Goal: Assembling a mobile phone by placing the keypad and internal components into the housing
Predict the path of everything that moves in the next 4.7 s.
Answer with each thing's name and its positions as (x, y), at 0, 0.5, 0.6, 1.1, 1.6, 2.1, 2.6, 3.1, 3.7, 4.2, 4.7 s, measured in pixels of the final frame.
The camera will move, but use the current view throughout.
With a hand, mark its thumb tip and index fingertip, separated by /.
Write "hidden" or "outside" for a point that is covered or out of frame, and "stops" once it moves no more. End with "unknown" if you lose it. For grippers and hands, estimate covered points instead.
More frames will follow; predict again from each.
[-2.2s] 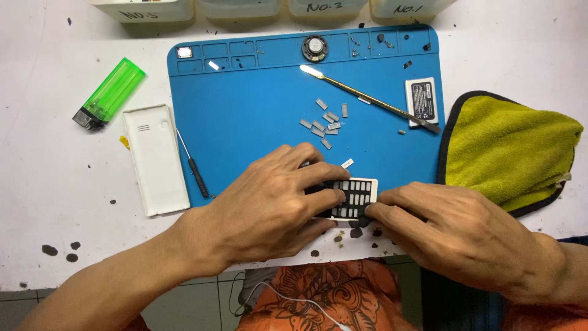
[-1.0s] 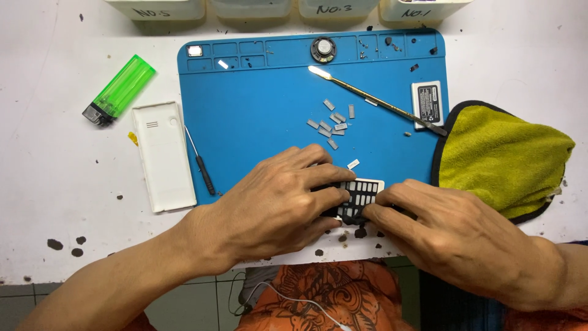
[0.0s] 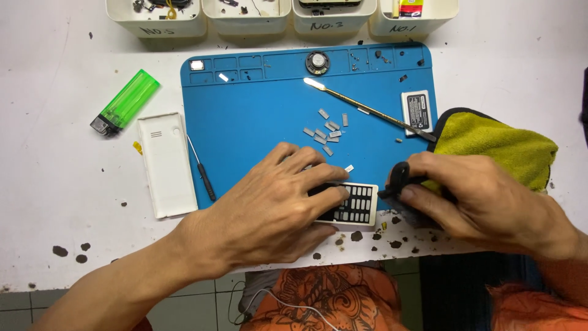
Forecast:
left hand: (339, 233)/(334, 201) (328, 233)/(342, 186) (328, 231)/(340, 187) (330, 228)/(329, 196) stops
right hand: (405, 198)/(397, 181) (399, 176)/(377, 167) (391, 209)/(375, 170) (380, 214)/(363, 191) (372, 211)/(357, 193) (372, 211)/(354, 193) (378, 216)/(365, 198) (369, 210)/(355, 196) (362, 217)/(353, 203) (361, 202)/(351, 186) (357, 210)/(348, 193)

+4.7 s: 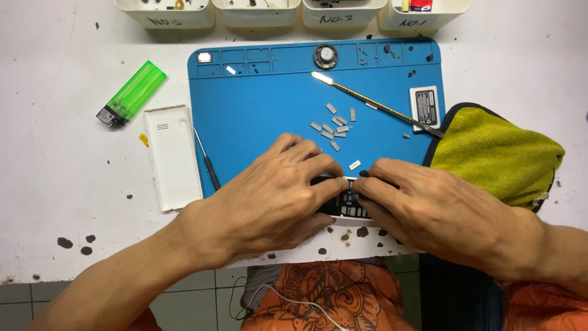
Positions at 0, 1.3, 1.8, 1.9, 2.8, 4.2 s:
white and red keypad phone: (338, 200) (369, 213) (368, 215) (369, 216) (378, 208) (352, 150)
yellow-green cloth with black trim: (494, 154) (528, 161) stops
left hand: (336, 222)/(339, 188) (355, 218)/(373, 198) (358, 220)/(364, 211) (377, 246)/(364, 211) (380, 227)/(366, 209) (345, 164)/(333, 151)
right hand: (363, 205)/(354, 188) (415, 222)/(394, 201) (389, 215)/(373, 201) (386, 230)/(379, 201) (374, 236)/(386, 204) (396, 167)/(400, 71)

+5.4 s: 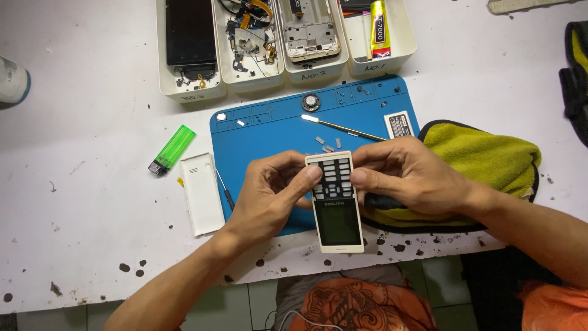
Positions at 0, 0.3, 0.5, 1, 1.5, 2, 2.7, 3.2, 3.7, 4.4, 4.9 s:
white and red keypad phone: (334, 202) (336, 205) (336, 195) (344, 188) (348, 200) (325, 184) (341, 195) (336, 159) (316, 148) (339, 168) (341, 201)
left hand: (321, 169)/(329, 172) (320, 169)/(324, 178) (317, 159)/(324, 167) (337, 201)/(337, 180) (346, 215)/(346, 198) (322, 197)/(314, 184) (325, 187)/(325, 186) (326, 190)/(329, 152) (327, 185)/(321, 153) (314, 174)/(309, 156) (341, 211)/(339, 196)
right hand: (351, 174)/(331, 175) (345, 171)/(323, 173) (349, 160)/(327, 164) (365, 200)/(355, 172) (355, 212)/(350, 191) (360, 188)/(358, 164) (357, 193)/(348, 180) (366, 157)/(361, 99) (335, 202)/(322, 136) (372, 182)/(342, 155) (362, 219)/(347, 188)

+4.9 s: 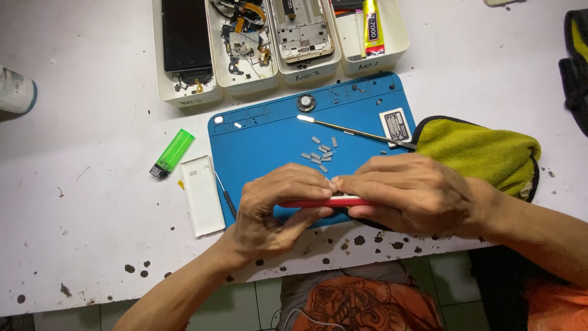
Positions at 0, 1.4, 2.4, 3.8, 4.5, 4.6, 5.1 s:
white and red keypad phone: (333, 201) (323, 180) (317, 178) (315, 178) (311, 182) (311, 183) (310, 194)
left hand: (333, 211)/(331, 196) (327, 202)/(321, 153) (333, 190)/(329, 171) (333, 192)/(327, 171) (332, 194)/(331, 168) (331, 195)/(332, 170) (318, 186)/(336, 179)
right hand: (354, 218)/(339, 188) (354, 206)/(341, 129) (337, 183)/(326, 143) (344, 181)/(321, 153) (344, 179)/(325, 162) (353, 166)/(323, 165) (348, 172)/(351, 204)

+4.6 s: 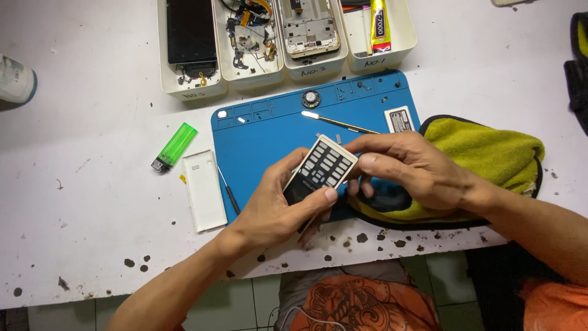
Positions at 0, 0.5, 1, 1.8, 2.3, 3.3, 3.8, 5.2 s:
white and red keypad phone: (317, 178) (316, 190) (318, 201) (334, 179) (346, 183) (333, 184) (335, 188) (340, 136)
left hand: (338, 191)/(339, 166) (324, 181)/(342, 175) (323, 203)/(336, 184) (330, 199)/(335, 180) (338, 202)/(346, 189) (328, 206)/(331, 201) (330, 210)/(335, 204) (310, 147)/(296, 85)
right hand: (360, 162)/(329, 161) (355, 168)/(356, 201) (359, 203)/(361, 187) (359, 203)/(372, 179) (352, 202)/(354, 183) (386, 199)/(380, 187) (375, 208)/(366, 194) (336, 166)/(325, 133)

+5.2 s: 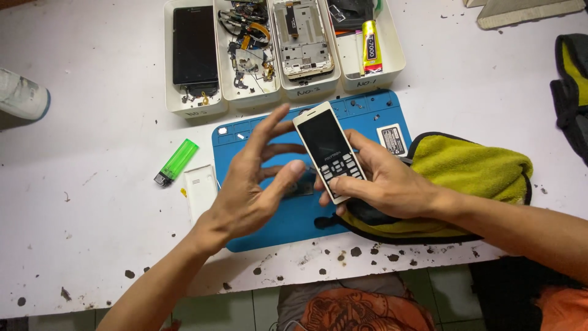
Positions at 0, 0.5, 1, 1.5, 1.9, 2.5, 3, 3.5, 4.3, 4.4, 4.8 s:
white and red keypad phone: (330, 154) (326, 155) (325, 159) (323, 158) (323, 158) (321, 157) (320, 160) (322, 162) (312, 154) (316, 155) (322, 174)
left hand: (300, 165)/(287, 107) (317, 171)/(301, 114) (310, 173)/(299, 115) (312, 183)/(296, 113) (314, 179)/(295, 113) (311, 176)/(292, 110) (301, 159)/(294, 113) (305, 157)/(312, 134) (295, 156)/(276, 138) (296, 158)/(277, 143) (319, 185)/(327, 171)
right hand: (327, 183)/(317, 150) (322, 187)/(313, 150) (323, 194)/(309, 150) (334, 171)/(309, 147) (336, 174)/(310, 149) (336, 170)/(311, 143) (337, 153)/(306, 146) (336, 149)/(305, 150) (327, 196)/(327, 175) (334, 191)/(334, 174) (346, 201)/(349, 179)

